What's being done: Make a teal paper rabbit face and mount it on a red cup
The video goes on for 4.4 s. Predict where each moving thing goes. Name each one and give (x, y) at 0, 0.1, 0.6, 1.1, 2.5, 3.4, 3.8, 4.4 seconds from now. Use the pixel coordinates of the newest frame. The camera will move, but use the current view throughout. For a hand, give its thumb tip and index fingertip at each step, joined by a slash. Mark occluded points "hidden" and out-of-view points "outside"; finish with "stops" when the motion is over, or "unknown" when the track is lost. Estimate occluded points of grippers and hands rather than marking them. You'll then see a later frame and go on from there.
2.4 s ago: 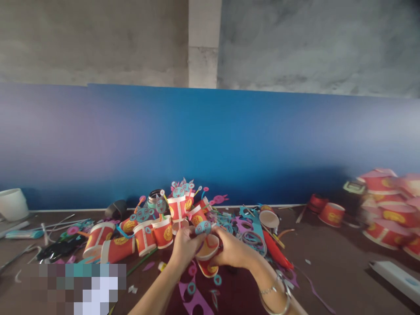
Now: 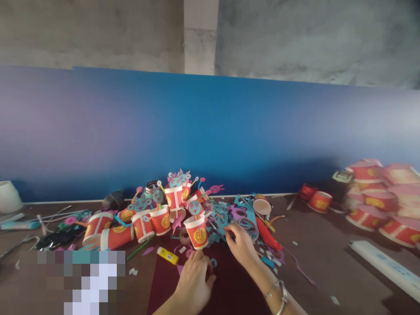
thin roll of tape: (245, 227) (245, 227) (245, 227) (245, 227) (241, 222) (222, 224) (219, 226) (217, 228)
left hand: (209, 277)/(212, 274) (209, 277)/(211, 275) (208, 276)/(211, 273) (199, 267)/(208, 266) (209, 255)/(202, 252) (222, 246)/(225, 229) (216, 238)/(219, 237) (219, 235)/(220, 239)
right hand: (228, 233)/(224, 233) (227, 234)/(222, 234) (230, 234)/(224, 234) (227, 237)/(224, 240) (240, 230)/(240, 231) (226, 234)/(222, 231) (226, 238)/(220, 238) (223, 235)/(221, 241)

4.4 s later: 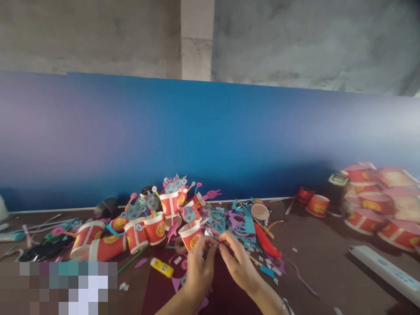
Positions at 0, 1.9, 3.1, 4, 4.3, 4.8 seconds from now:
thin roll of tape: (213, 236) (239, 234) stops
left hand: (216, 243)/(216, 248) (212, 241)/(214, 237) (215, 241)/(214, 249) (218, 241)/(217, 250) (222, 245)/(219, 252) (216, 246)/(216, 253)
right hand: (219, 243)/(218, 250) (222, 245)/(222, 232) (220, 240)/(216, 243) (222, 236)/(225, 250) (222, 235)/(224, 246) (221, 243)/(215, 245)

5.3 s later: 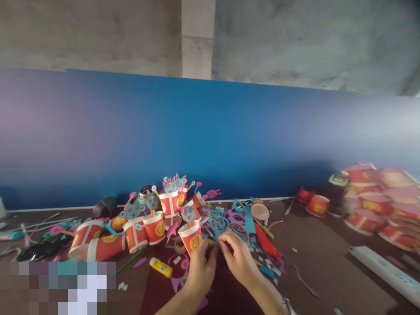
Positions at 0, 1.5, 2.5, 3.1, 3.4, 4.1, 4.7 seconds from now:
red paper cup with teal face: (191, 237) (193, 237) (199, 250) (195, 253) (192, 249) stops
small teal and pink paper ear: (217, 244) (211, 210) (210, 201) (204, 206) (207, 204) (205, 203) (210, 202)
right hand: (222, 241)/(218, 246) (203, 223)/(212, 211) (203, 224)/(211, 204) (197, 227)/(204, 208) (205, 220)/(208, 206) (205, 231)/(207, 206) (210, 227)/(211, 206)

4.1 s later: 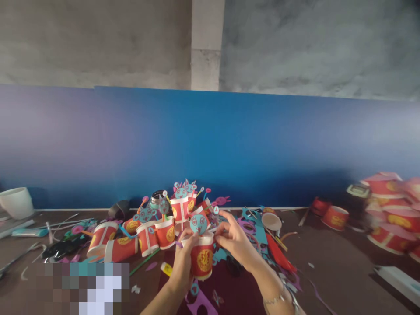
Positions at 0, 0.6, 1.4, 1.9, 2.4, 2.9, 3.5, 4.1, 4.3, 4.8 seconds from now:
red paper cup with teal face: (201, 256) (203, 258) (210, 261) (201, 250) stops
small teal and pink paper ear: (216, 210) (220, 209) (218, 207) (222, 219) (219, 225) (220, 226) (216, 224) (216, 225) (217, 227) (214, 224)
left hand: (197, 233)/(194, 236) (199, 233)/(196, 237) (217, 261)/(217, 232) (209, 244)/(205, 225) stops
right hand: (216, 238)/(217, 213) (222, 235)/(221, 213) (215, 229)/(220, 210) (225, 221)/(224, 222) (220, 226)/(220, 230) (222, 227)/(224, 231) (220, 229)/(217, 225) (218, 228)/(218, 227) (217, 228)/(218, 232) (215, 226)/(215, 230)

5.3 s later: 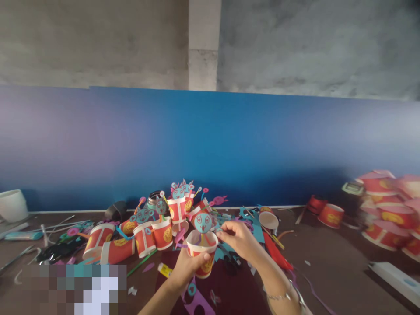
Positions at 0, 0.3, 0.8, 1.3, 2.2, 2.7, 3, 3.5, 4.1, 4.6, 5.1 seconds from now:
red paper cup with teal face: (202, 254) (200, 250) (211, 263) (211, 264) (200, 246) (204, 237) (204, 240) (204, 243) stops
left hand: (210, 254)/(209, 236) (206, 248)/(205, 229) (216, 266)/(216, 237) (215, 266)/(218, 240) (205, 240)/(204, 225) (189, 235)/(185, 221) (194, 247)/(189, 228) (205, 267)/(217, 269) (205, 274)/(215, 273) (188, 265)/(189, 270) (188, 290)/(194, 284)
right hand: (217, 233)/(223, 241) (216, 230)/(214, 235) (212, 236)/(209, 232) (212, 236)/(209, 234) (211, 243)/(211, 222) (204, 236)/(207, 229) unknown

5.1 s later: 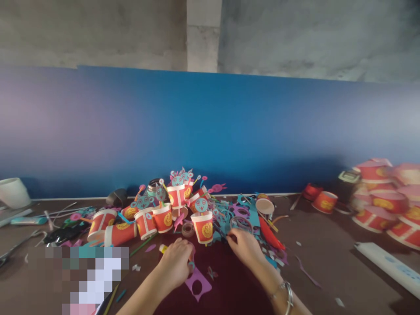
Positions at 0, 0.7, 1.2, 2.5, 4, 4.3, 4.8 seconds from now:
thin roll of tape: (241, 226) (239, 228) (237, 225) (225, 229) (246, 229) stops
small teal and pink paper ear: (191, 266) hidden hidden hidden (216, 234) (220, 235) (216, 236)
left hand: (188, 267)/(193, 262) (222, 244)/(219, 247) (222, 243)/(222, 246) (217, 244)/(220, 235) (211, 232)/(218, 238) (214, 238)/(219, 231) (215, 248)/(216, 227)
right hand: (230, 237)/(228, 239) (246, 228)/(242, 226) (240, 232)/(237, 234) (225, 241)/(224, 244) (222, 235)/(224, 240) (226, 234)/(228, 242) (219, 243)/(219, 247)

